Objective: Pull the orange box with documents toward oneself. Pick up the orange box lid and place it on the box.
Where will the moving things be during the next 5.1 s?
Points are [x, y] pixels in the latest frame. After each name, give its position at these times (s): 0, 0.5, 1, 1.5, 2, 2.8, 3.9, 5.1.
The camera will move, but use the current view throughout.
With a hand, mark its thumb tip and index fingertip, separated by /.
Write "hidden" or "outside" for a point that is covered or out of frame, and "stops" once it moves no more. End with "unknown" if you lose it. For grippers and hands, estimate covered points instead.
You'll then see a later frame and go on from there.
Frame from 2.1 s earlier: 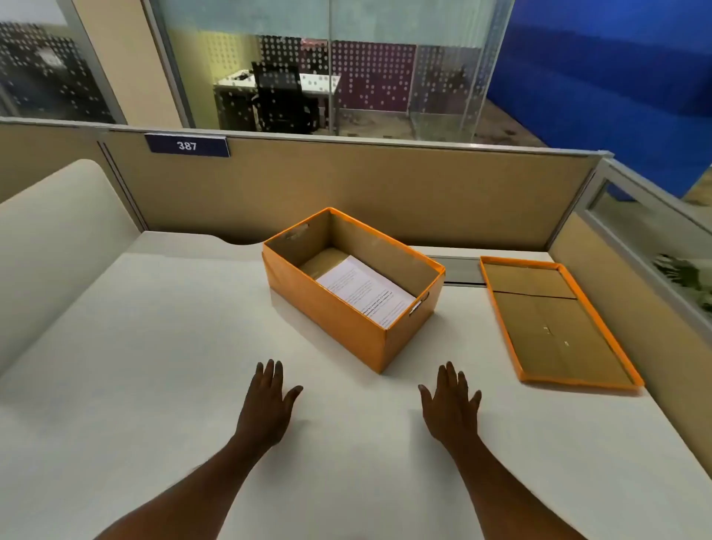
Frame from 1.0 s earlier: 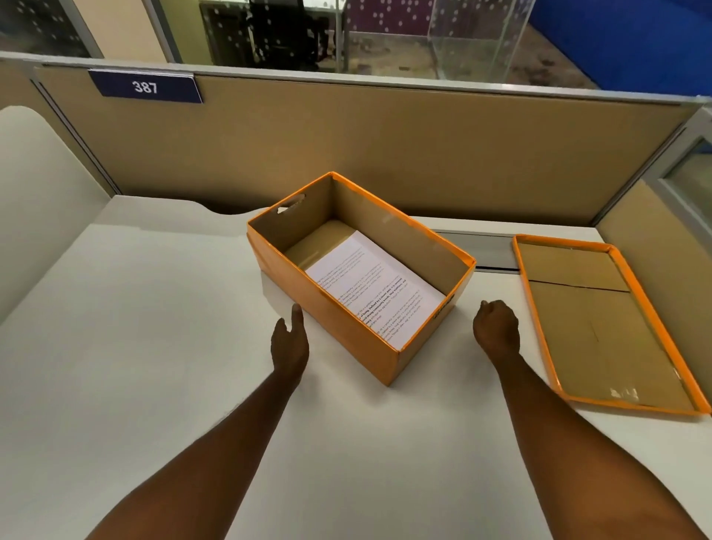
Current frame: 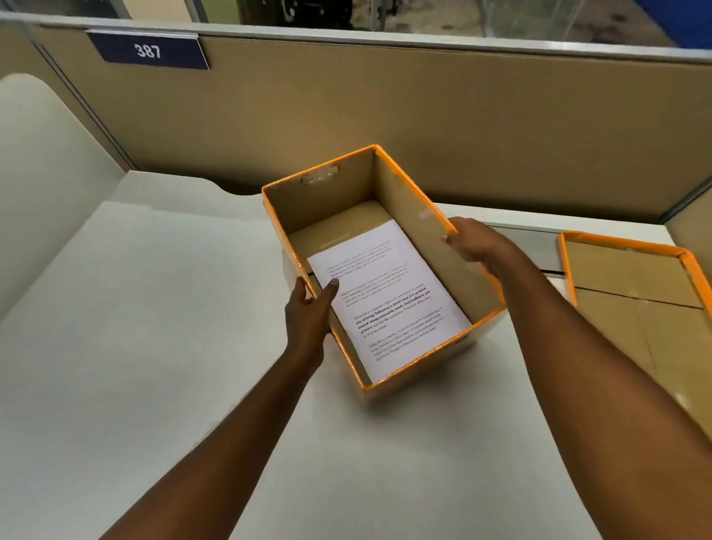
orange cardboard box: [382, 271] [374, 324] [330, 413] [329, 431] [318, 440] [377, 414] stops
orange box lid: [643, 323] [643, 323] [643, 323] [643, 323] [643, 323] [643, 323] [600, 348] [424, 344]
left hand: [332, 284]/[311, 273] [276, 341]/[285, 317] [225, 414]/[240, 388] [230, 416]/[236, 384] [249, 415]/[216, 382] [585, 324]/[581, 341] [573, 338]/[550, 354] [265, 322]/[241, 286]
right hand: [444, 237]/[440, 238] [463, 334]/[465, 320] [417, 454]/[434, 424] [413, 466]/[421, 447] [422, 444]/[456, 430] [652, 363]/[688, 363] [708, 399]/outside [578, 538]/[504, 444]

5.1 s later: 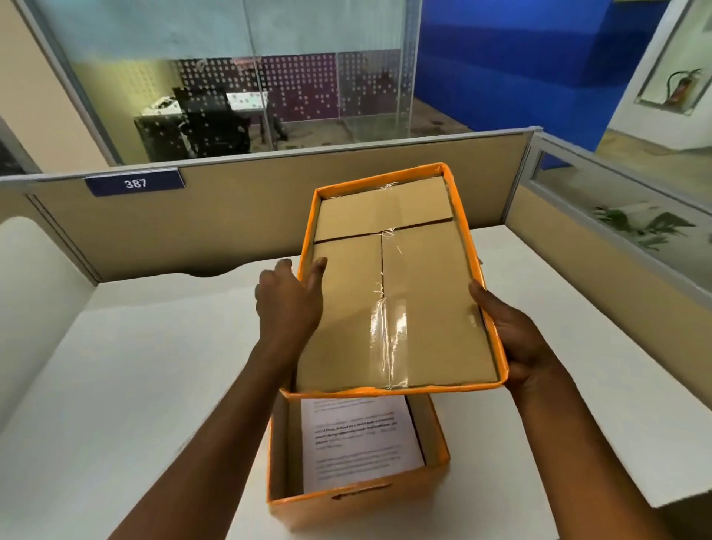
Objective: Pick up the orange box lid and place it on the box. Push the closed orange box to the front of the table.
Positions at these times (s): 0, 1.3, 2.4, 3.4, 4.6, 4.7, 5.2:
orange cardboard box: [356, 440] [356, 440] [356, 440] [356, 440] [360, 507] stops
orange box lid: [393, 284] [358, 286] [344, 374] stops
left hand: [322, 258]/[292, 265] [284, 275]/[286, 257] [277, 365]/[263, 350] [285, 372]/[271, 358] [287, 363]/[274, 348] stops
right hand: [470, 285]/[441, 286] [438, 282]/[433, 282] [406, 376]/[413, 360] [407, 382]/[418, 364] [385, 353]/[406, 325] stops

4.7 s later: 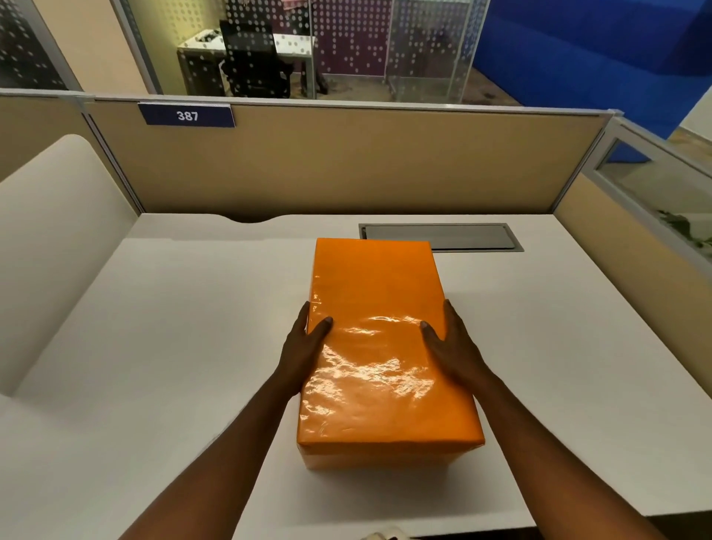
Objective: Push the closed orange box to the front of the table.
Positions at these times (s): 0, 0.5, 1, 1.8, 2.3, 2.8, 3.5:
orange cardboard box: [380, 460] [380, 463] [391, 465] [291, 401] [146, 323] [117, 293] [100, 285]
orange box lid: [380, 338] [383, 337] [385, 344] [297, 285] [160, 223] [122, 210] [105, 206]
left hand: [327, 316]/[316, 300] [328, 315]/[311, 302] [302, 362]/[290, 360] [197, 331]/[217, 341] [66, 267]/[86, 281] [43, 252]/[53, 266] [40, 257]/[44, 267]
right hand: [425, 323]/[447, 299] [423, 322]/[448, 300] [463, 374]/[461, 350] [354, 362]/[368, 310] [181, 305]/[235, 246] [144, 265]/[185, 229] [127, 266]/[160, 237]

